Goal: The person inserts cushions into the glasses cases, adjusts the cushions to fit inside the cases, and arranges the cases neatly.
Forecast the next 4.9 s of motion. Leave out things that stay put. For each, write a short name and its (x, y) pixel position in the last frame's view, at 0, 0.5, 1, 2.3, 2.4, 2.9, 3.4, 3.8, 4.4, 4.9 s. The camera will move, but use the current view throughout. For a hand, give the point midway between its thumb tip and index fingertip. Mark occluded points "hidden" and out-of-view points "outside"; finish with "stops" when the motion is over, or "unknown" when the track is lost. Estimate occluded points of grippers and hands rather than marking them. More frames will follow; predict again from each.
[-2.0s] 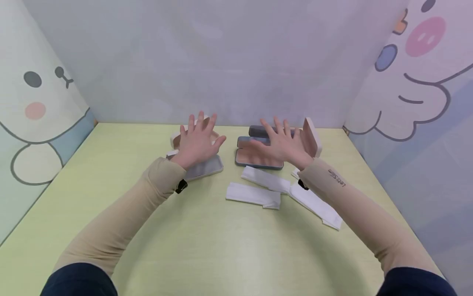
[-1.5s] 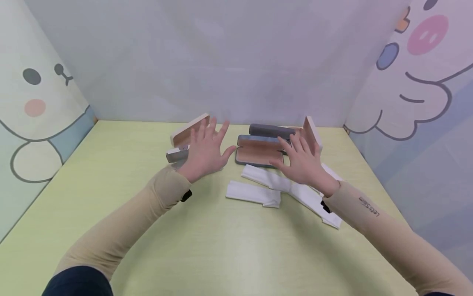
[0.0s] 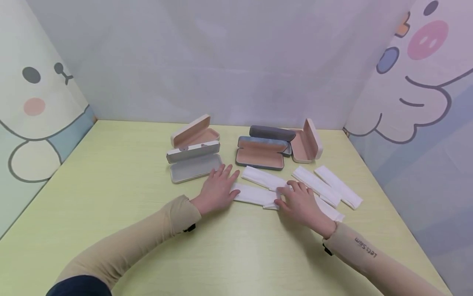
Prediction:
white folded cushion: (253, 195) (253, 195) (254, 195) (254, 195) (254, 194) (249, 183) (234, 176) (224, 170) (206, 166) (200, 165)
left hand: (239, 183) (236, 187) (235, 191) (232, 191) (232, 191) (224, 181) (209, 176) (196, 171) (180, 168) (173, 167)
right hand: (279, 199) (277, 201) (280, 200) (281, 201) (281, 199) (276, 183) (263, 172) (251, 165) (232, 159) (225, 156)

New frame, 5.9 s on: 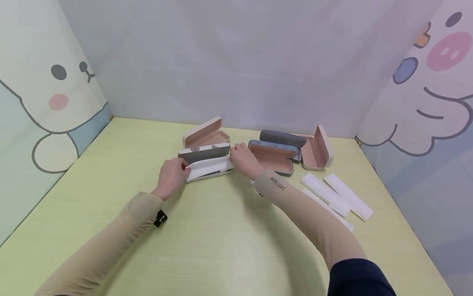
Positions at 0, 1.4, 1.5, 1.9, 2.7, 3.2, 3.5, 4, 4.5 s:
left hand: (186, 169) (182, 169) (182, 170) (182, 172) (175, 169) (176, 158) (179, 158) stops
right hand: (232, 158) (227, 157) (227, 157) (227, 158) (229, 156) (225, 148) stops

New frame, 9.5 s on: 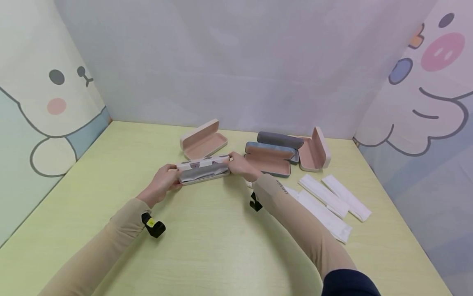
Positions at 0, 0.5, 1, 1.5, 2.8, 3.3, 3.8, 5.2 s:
white bear-patterned glasses case: (204, 168) (204, 167) (204, 168) (204, 168) (204, 168) (204, 168) (204, 168) (182, 176)
left hand: (178, 170) (178, 170) (177, 170) (177, 171) (177, 171) (177, 172) (177, 173) (153, 184)

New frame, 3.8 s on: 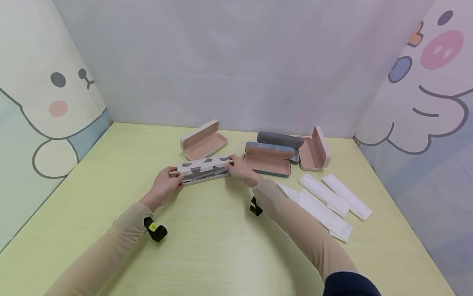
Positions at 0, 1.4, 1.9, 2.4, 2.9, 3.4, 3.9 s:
white bear-patterned glasses case: (205, 169) (182, 177) (162, 180) (149, 181) (148, 181) stops
left hand: (178, 174) (154, 185) (132, 190) (119, 192) (116, 193) (120, 176) unknown
right hand: (225, 162) (204, 175) (185, 178) (174, 175) (171, 173) (178, 154) unknown

